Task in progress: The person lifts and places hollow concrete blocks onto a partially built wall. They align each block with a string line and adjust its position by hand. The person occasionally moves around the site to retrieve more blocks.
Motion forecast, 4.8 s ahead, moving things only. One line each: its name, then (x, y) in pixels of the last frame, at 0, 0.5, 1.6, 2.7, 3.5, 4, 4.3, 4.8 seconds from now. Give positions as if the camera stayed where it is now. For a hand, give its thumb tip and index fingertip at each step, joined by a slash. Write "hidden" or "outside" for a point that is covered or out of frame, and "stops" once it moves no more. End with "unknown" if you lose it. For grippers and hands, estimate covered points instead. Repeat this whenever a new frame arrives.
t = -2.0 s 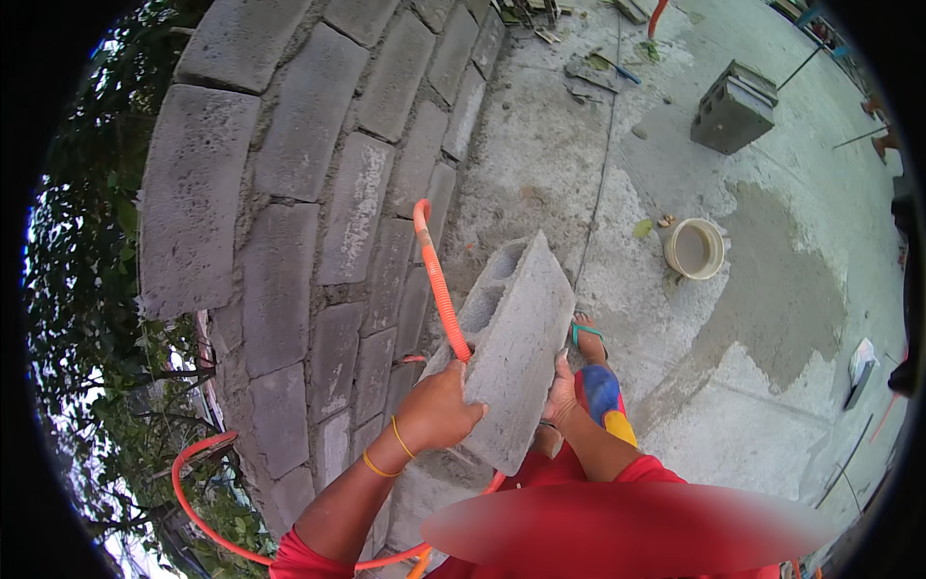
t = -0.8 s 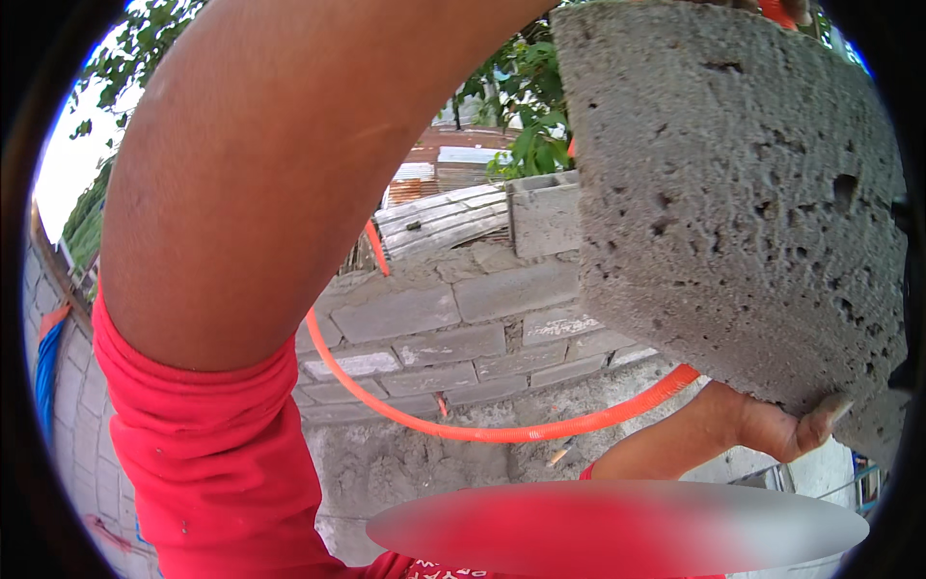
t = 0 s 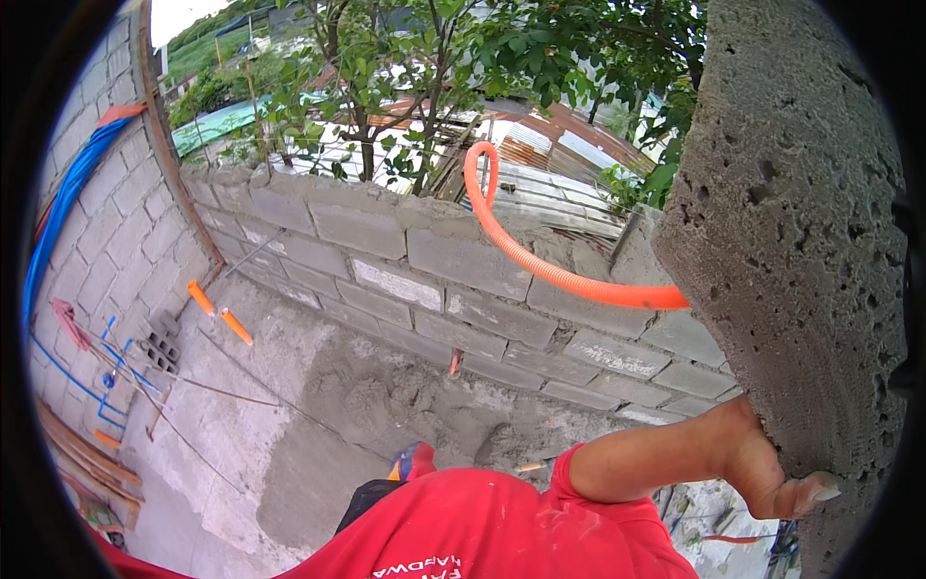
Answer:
gray hollow concrete block: (796, 261) (618, 130) (519, 41) (561, 94) (567, 136) (561, 162) (561, 169) (557, 199)
orange corrugated conduit: (543, 271) (537, 204) (467, 131) outside (478, 34) (496, 61) (500, 59) (515, 76)
left hand: (737, 537)/(786, 338) (444, 12)/outside outside (461, 33)/(465, 43) (454, 91)/(456, 101) (471, 102)/(473, 111) (467, 121)/(466, 129) (468, 147)/(471, 156)
right hand: (828, 468)/(867, 435) (805, 299)/(855, 312) (606, 128)/(597, 125) (566, 148)/(565, 135) (552, 163)/(564, 166) (551, 175)/(556, 188) (557, 190)/(553, 207) (549, 227)/(544, 225)

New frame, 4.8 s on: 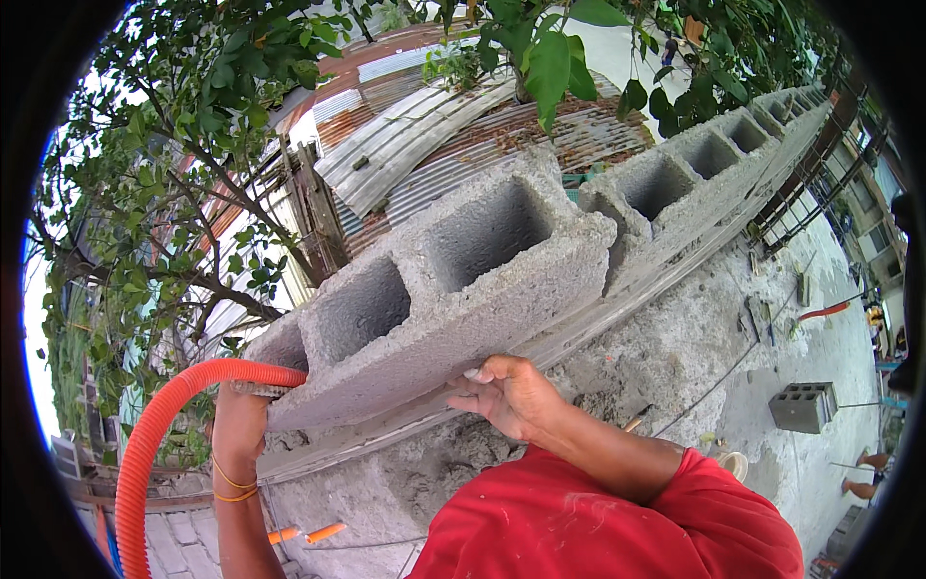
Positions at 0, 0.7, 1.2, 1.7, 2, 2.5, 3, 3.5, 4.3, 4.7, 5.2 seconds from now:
gray hollow concrete block: (434, 297) (441, 320) (449, 322) (451, 320) (445, 319) (436, 323) (447, 322) (439, 323) (431, 324) (435, 325) (439, 325)
orange corrugated conduit: (149, 427) (221, 447) (222, 434) (225, 430) (235, 443) (241, 466) (241, 466) (245, 482) (167, 477) (169, 309) (394, 206)
left hand: (271, 379)/(286, 377) (292, 402)/(302, 386) (297, 402)/(305, 385) (303, 397)/(310, 385) (303, 398)/(311, 388) (305, 380)/(316, 380) (304, 399)/(312, 391) (386, 578)/(307, 504) (531, 425)/(497, 303) (579, 301)/(538, 203) (619, 187)/(578, 130)
right hand: (471, 372)/(458, 357) (475, 374)/(468, 352) (480, 378)/(470, 360) (482, 372)/(470, 356) (479, 367)/(468, 354) (513, 313)/(500, 258) (519, 253)/(512, 232) (522, 251)/(517, 231) (524, 251)/(520, 232) (525, 248)/(516, 228) (511, 256)/(513, 231)

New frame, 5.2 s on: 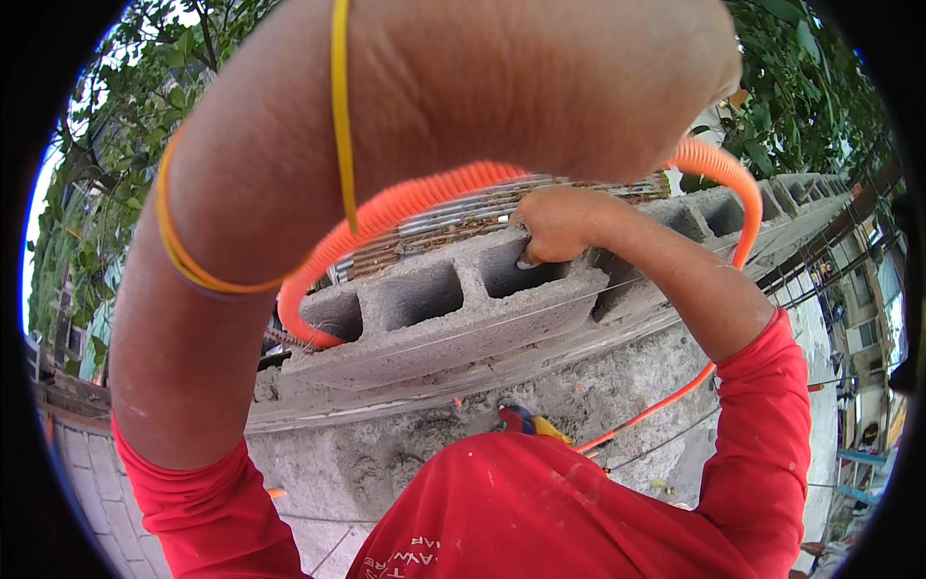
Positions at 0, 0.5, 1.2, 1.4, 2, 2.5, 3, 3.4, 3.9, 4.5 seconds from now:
gray hollow concrete block: (441, 311) (443, 314) (433, 322) (442, 324) (445, 301) (450, 311) (447, 324) (444, 333) (444, 333) (445, 310)
orange corrugated conduit: (449, 185) (497, 377) stops
left hand: (657, 221)/(635, 166) (173, 296)/(170, 283) (331, 380)/(310, 346) (329, 377)/(312, 346) (324, 381)/(307, 352) (319, 410)/(354, 408) (311, 371)/(344, 365) (307, 381)/(332, 368) (310, 379)/(332, 365) (337, 368)/(374, 363)
right hand: (526, 262)/(532, 241) (523, 265)/(526, 236) (539, 244)/(535, 207) (546, 243)/(556, 190) (641, 277)/(640, 236) (557, 254)/(548, 242) (546, 264)/(535, 248) (550, 268)/(539, 251) (554, 269)/(542, 253) (558, 258)/(551, 240)

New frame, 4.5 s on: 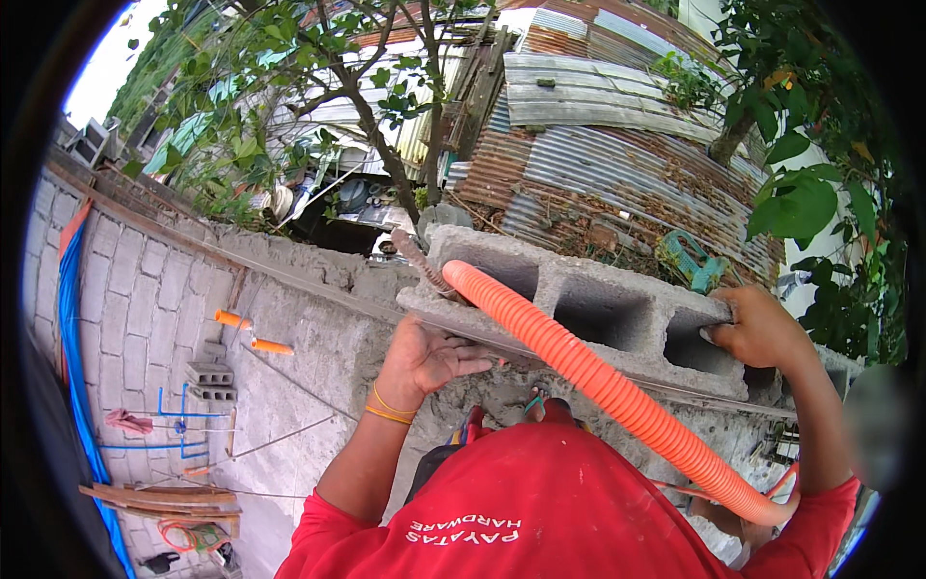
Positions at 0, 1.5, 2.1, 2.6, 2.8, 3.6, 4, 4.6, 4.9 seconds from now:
gray hollow concrete block: (586, 311) (585, 311) (579, 312) (575, 315) (578, 310) (588, 317) (591, 332) (594, 331) (593, 319)
left hand: (437, 300)/(477, 313) (528, 382)/(521, 348) (535, 372)/(537, 349) (551, 380)/(545, 370) (500, 373)/(493, 360) (428, 343)/(410, 311) (395, 328)/(388, 308) (381, 330)/(370, 302) (401, 324)/(396, 311)
right hand: (712, 333)/(712, 309) (718, 331)/(719, 312) (721, 331)/(717, 315) (721, 331)/(720, 315) (718, 336)/(718, 315) (710, 343)/(709, 311) (712, 345)/(713, 315) (729, 356)/(720, 313) (770, 350)/(766, 298)

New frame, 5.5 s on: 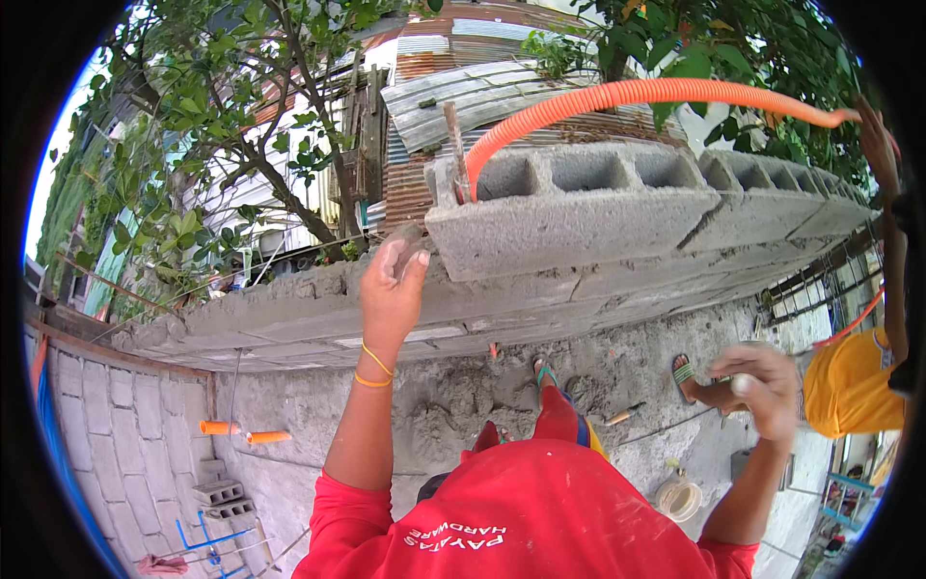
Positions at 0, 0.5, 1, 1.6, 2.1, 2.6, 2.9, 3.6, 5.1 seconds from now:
gray hollow concrete block: (757, 472) (757, 472) (757, 472) (757, 472) (757, 472) (757, 472) (757, 472) (757, 472) (766, 536)
left hand: (422, 256)/(406, 243) (388, 342)/(392, 335) (389, 416)/(374, 405) (496, 484)/(486, 474) (647, 481)/(641, 474) (679, 478)/(672, 478) (644, 509)/(635, 506) (718, 539)/(702, 540) outside
right hand: (744, 384)/(730, 363) (631, 525)/(626, 525) (634, 549)/(629, 549) outside outside (737, 564)/(729, 563) (768, 516)/(762, 513) (757, 485)/(746, 489) (753, 545)/(754, 539)

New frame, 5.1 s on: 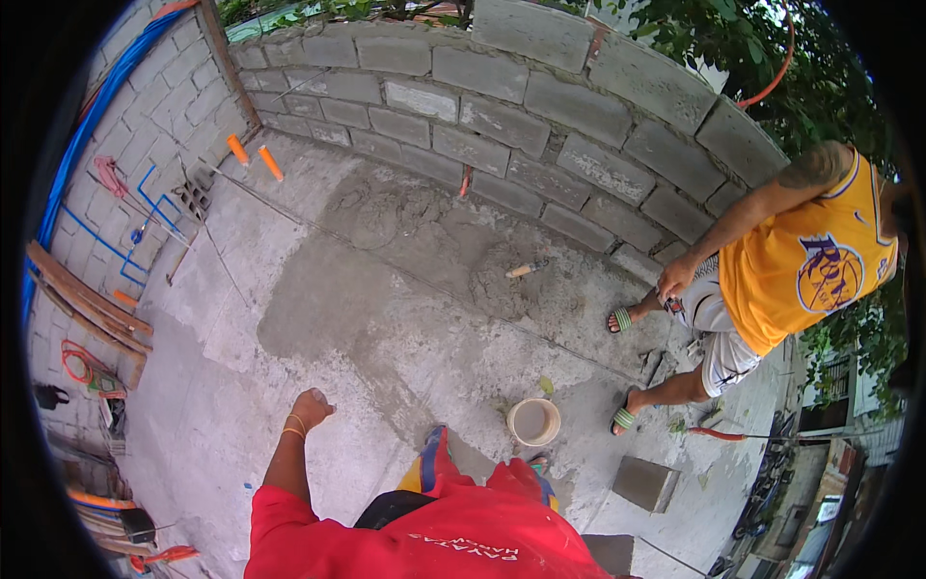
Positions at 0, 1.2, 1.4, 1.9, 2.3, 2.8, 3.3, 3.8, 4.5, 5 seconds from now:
gray hollow concrete block: (608, 554) (477, 328) (448, 311) (412, 278) (385, 253) (391, 143) (391, 76) outside outside outside
left hand: (334, 410)/(323, 408) (253, 359)/(247, 356) (250, 297)/(248, 300) (262, 189)/(262, 191) (325, 144)/(327, 144) (408, 160)/(409, 166) (401, 98)/(396, 99) outside outside outside/(388, 3)
right hand: (587, 549)/(590, 548) (481, 373)/(503, 376) (442, 355)/(466, 361) (370, 318)/(395, 333) (355, 279)/(380, 292) (368, 143)/(378, 142) (374, 81)/(384, 79) outside outside (460, 2)/outside

